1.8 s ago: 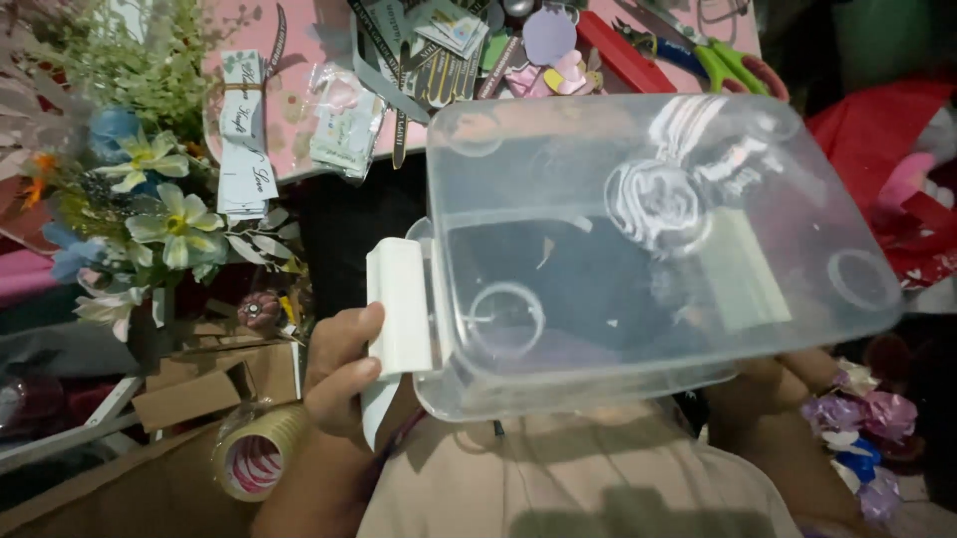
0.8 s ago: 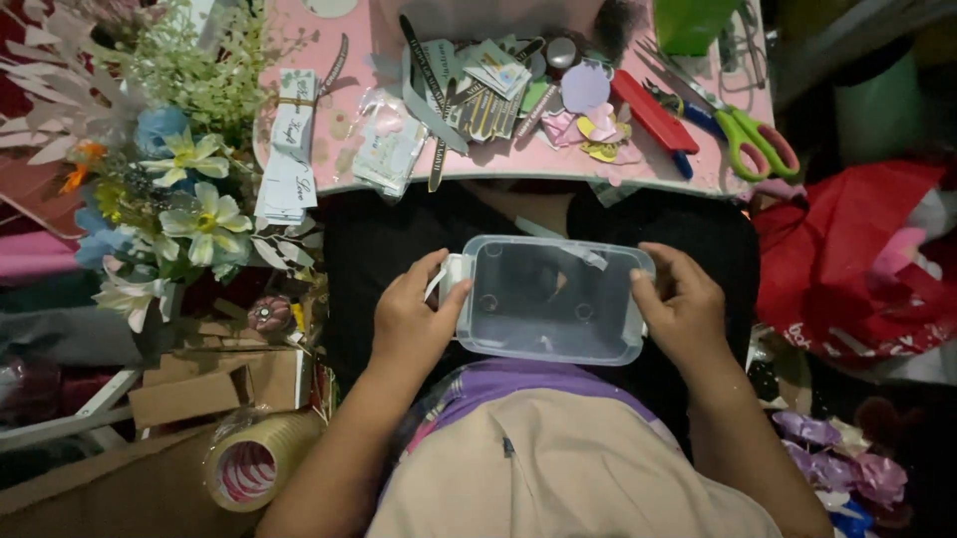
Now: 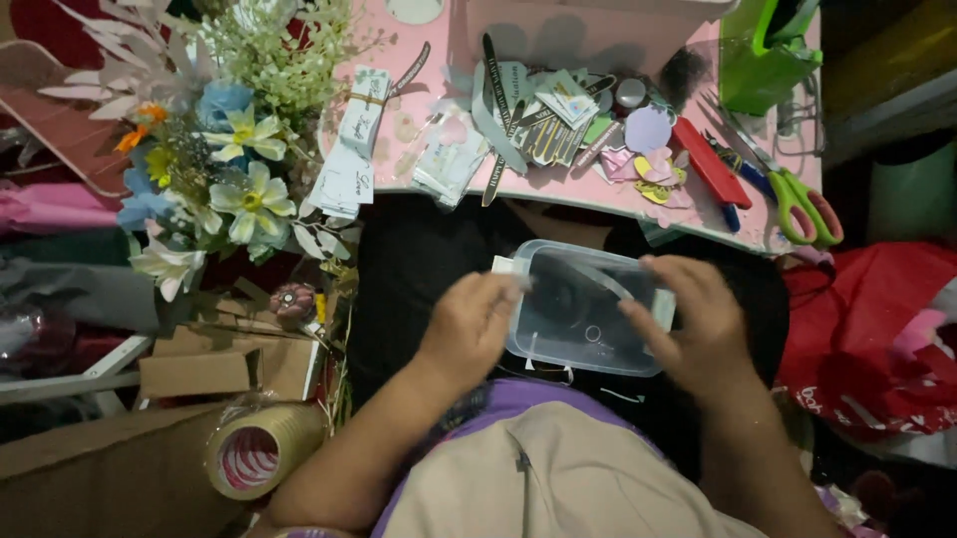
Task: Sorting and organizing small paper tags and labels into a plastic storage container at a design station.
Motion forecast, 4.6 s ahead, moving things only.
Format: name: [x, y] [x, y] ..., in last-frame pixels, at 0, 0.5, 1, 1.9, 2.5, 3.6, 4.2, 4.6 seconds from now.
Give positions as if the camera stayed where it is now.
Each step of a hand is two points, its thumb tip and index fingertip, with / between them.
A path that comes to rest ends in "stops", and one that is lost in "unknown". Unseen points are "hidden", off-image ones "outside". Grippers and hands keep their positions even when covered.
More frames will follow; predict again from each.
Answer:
rubber-banded bundle of white labels: [353, 142] [353, 142] [353, 142] [351, 140] [342, 148] [550, 269] [619, 327] [613, 292]
single small white card: [511, 279] [581, 325] [599, 311] [608, 320] [605, 319] [680, 338] [701, 358] [685, 331]
left hand: [516, 290]/[521, 291] [590, 329]/[570, 334] [382, 151]/[349, 127] [363, 180]/[337, 147] [351, 186]/[320, 149] [485, 327]/[477, 272] [570, 349]/[598, 319] [568, 288]/[589, 286]
right hand: [626, 303]/[644, 259] [590, 329]/[591, 313] [619, 320]/[623, 313] [626, 330]/[630, 322] [623, 331]/[625, 322] [681, 324]/[693, 290] [697, 324]/[691, 310] [661, 317]/[674, 316]

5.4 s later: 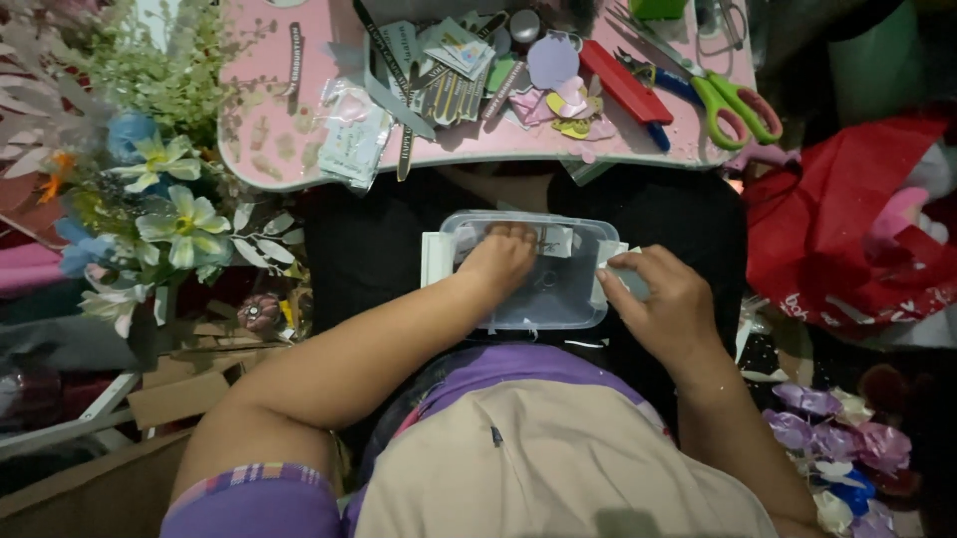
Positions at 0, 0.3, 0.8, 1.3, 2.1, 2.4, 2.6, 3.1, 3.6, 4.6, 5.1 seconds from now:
rubber-banded bundle of white labels: [535, 241] [535, 239] [513, 240] stops
single small white card: [624, 275] [620, 278] [588, 267] [564, 112] [579, 132] [639, 176] [656, 181] [667, 186] [621, 269] [562, 275] [551, 262]
stack of small printed cards: [459, 49] [459, 49] [459, 49] [459, 49] [466, 26] [477, 32] [474, 30] [471, 41] [482, 225] [499, 253] [484, 266]
left hand: [524, 253]/[525, 242] [515, 242]/[514, 237] [434, 147]/[430, 151] [440, 92]/[401, 85] [452, 71]/[470, 55] [452, 71]/[461, 71] [452, 64]/[462, 60] [469, 77]/[491, 52] [462, 241]/[490, 218] [494, 232]/[497, 210] [494, 243]/[509, 212]
right hand: [602, 273]/[610, 262] [599, 274]/[600, 258] [592, 262]/[576, 243] [570, 125]/[554, 72] [579, 132]/[593, 82] [641, 180]/[672, 128] [659, 186]/[694, 135] [672, 183]/[691, 147] [602, 277]/[614, 266] [566, 291]/[571, 283] [568, 268]/[548, 285]

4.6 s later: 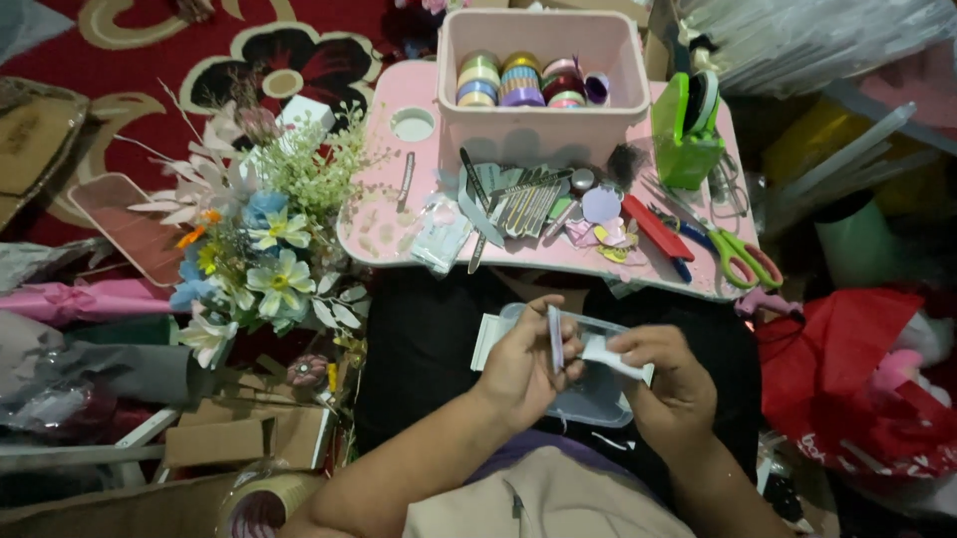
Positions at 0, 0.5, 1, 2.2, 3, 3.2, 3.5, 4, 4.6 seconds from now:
single small white card: [616, 356] [609, 343] [622, 339] [513, 350] hidden hidden hidden hidden hidden
stack of small printed cards: [556, 339] [547, 345] [531, 338] [515, 366] [480, 339] [476, 333] [376, 256] [414, 216] [373, 180]
left hand: [555, 321]/[560, 304] [561, 326]/[571, 306] [550, 325]/[567, 303] [532, 341]/[534, 295] [439, 307]/[483, 302] [432, 299]/[477, 294] [401, 245]/[397, 236] [417, 226]/[420, 197] [389, 199]/[386, 173]
right hand: [618, 370]/[625, 362] [622, 351]/[608, 359] [627, 343]/[637, 325] [529, 365]/[524, 331] [598, 222]/[608, 182] [567, 211]/[576, 180] [517, 198]/[508, 173] [490, 167]/[487, 160] [499, 191]/[495, 186]

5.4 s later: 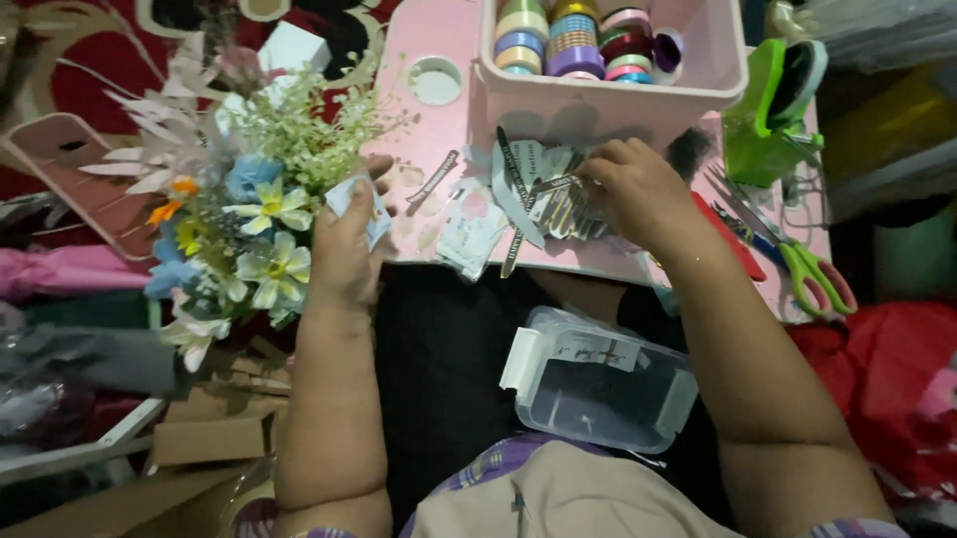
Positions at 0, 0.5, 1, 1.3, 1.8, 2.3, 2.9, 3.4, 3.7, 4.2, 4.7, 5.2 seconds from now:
stack of small printed cards: [359, 209] [384, 215] [381, 238] [367, 292] [394, 301] [430, 294] [449, 350] [509, 363] [551, 372] [712, 359] [713, 403] [680, 412]
clear plastic bag of tags: [470, 232] [470, 232] [466, 233] [463, 236] [464, 264] [465, 271] [452, 290] [516, 322] [513, 311] [542, 370] [591, 407] [616, 420]
left hand: [362, 181]/[380, 155] [406, 216]/[399, 188] [396, 219]/[381, 217] [367, 270]/[360, 266] [395, 278]/[396, 264] [462, 279]/[452, 272] [460, 311]/[446, 297] [526, 346]/[504, 330] [525, 342]/[507, 325] [518, 373]/[525, 371] [554, 398]/[562, 397] [568, 403]/[581, 404]
right hand: [585, 189]/[584, 176] [582, 196]/[578, 183] [492, 275]/[477, 240] [475, 255]/[466, 245] [476, 281]/[458, 274] [491, 274]/[476, 264] [515, 364]/[520, 313] [522, 371]/[528, 365] [532, 376]/[543, 364] [712, 381]/[732, 361] [717, 411]/[722, 391] [709, 424]/[701, 402]

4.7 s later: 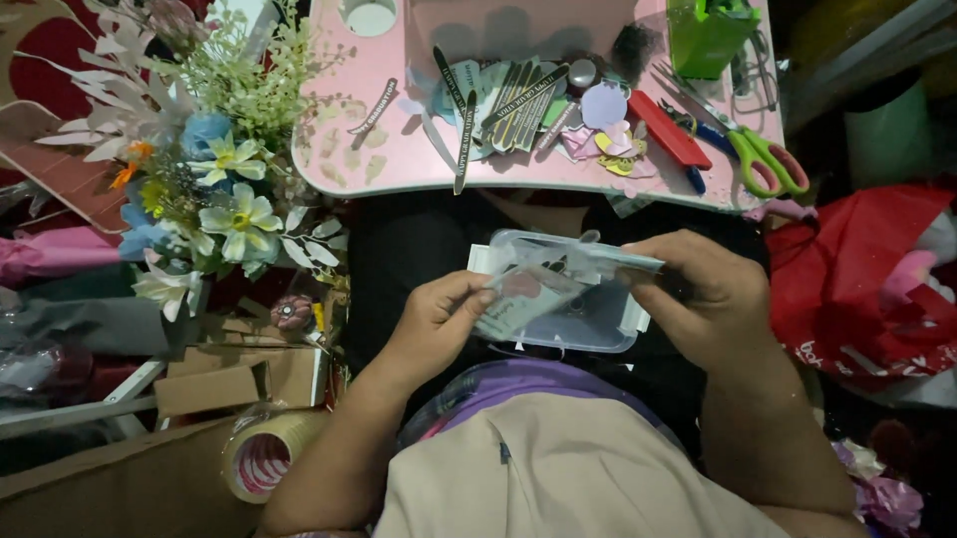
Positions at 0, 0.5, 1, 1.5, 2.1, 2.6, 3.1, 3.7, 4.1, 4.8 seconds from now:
stack of small printed cards: [616, 259] [592, 276] [609, 283] [578, 316] [560, 323] [539, 313] hidden hidden hidden hidden
clear plastic bag of tags: [526, 296] [536, 294] [530, 294] [535, 310] [537, 322] [515, 310] [473, 300] [349, 170] [376, 147] [374, 160]
pale gray-backed label strip: [437, 138] [437, 138] [437, 138] [437, 138] [437, 138] [437, 138] [437, 138] [437, 138] [442, 124] [457, 82]
black label strip with white lettering: [465, 143] [465, 143] [465, 143] [465, 143] [465, 143] [465, 143] [465, 143] [465, 143] [460, 110] [476, 97]
left hand: [490, 291]/[500, 291] [497, 289]/[510, 289] [472, 288]/[496, 287] [482, 289]/[501, 300] [500, 323]/[518, 306] [484, 311]/[501, 290] [477, 306]/[486, 287] [340, 179]/[325, 147] [369, 150]/[360, 126] [362, 127]/[353, 120]
right hand: [623, 268]/[620, 244] [622, 285]/[606, 260] [645, 283]/[649, 280] [638, 334]/[613, 332] [586, 325]/[576, 333] [574, 315]/[555, 314] [523, 295]/[505, 302] [464, 195]/[421, 161] [453, 177]/[441, 167] [483, 133]/[467, 108]

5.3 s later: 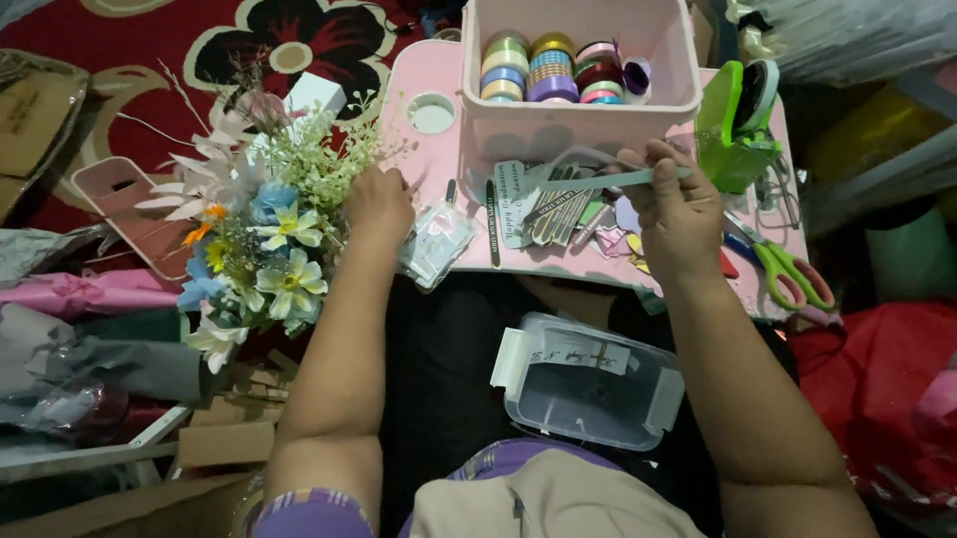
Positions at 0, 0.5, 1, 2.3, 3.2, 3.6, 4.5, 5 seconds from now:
curled black label strip: [453, 197] [484, 203] [559, 386] [566, 456] [529, 377] [532, 360] [492, 337] [497, 336]
pale gray-backed label strip: [568, 160] [561, 252] [587, 309] [594, 392] [534, 358] [529, 343] [488, 327] [492, 326]
black label strip with white lettering: [610, 179] [614, 263] [628, 366] [632, 423] [633, 373] [524, 341] [474, 313] [480, 315]
left hand: [407, 196]/[399, 192] [470, 240]/[470, 203] [548, 330]/[575, 295] [604, 393]/[623, 398] [538, 334]/[562, 348] [506, 313]/[547, 325] [485, 298]/[502, 301] [491, 299]/[507, 301]
right hand: [665, 161]/[652, 142] [648, 219]/[654, 186] [632, 315]/[647, 257] [613, 354]/[614, 350] [674, 341]/[684, 329] [541, 392]/[534, 394] [562, 202]/[555, 185] [571, 207]/[562, 189]

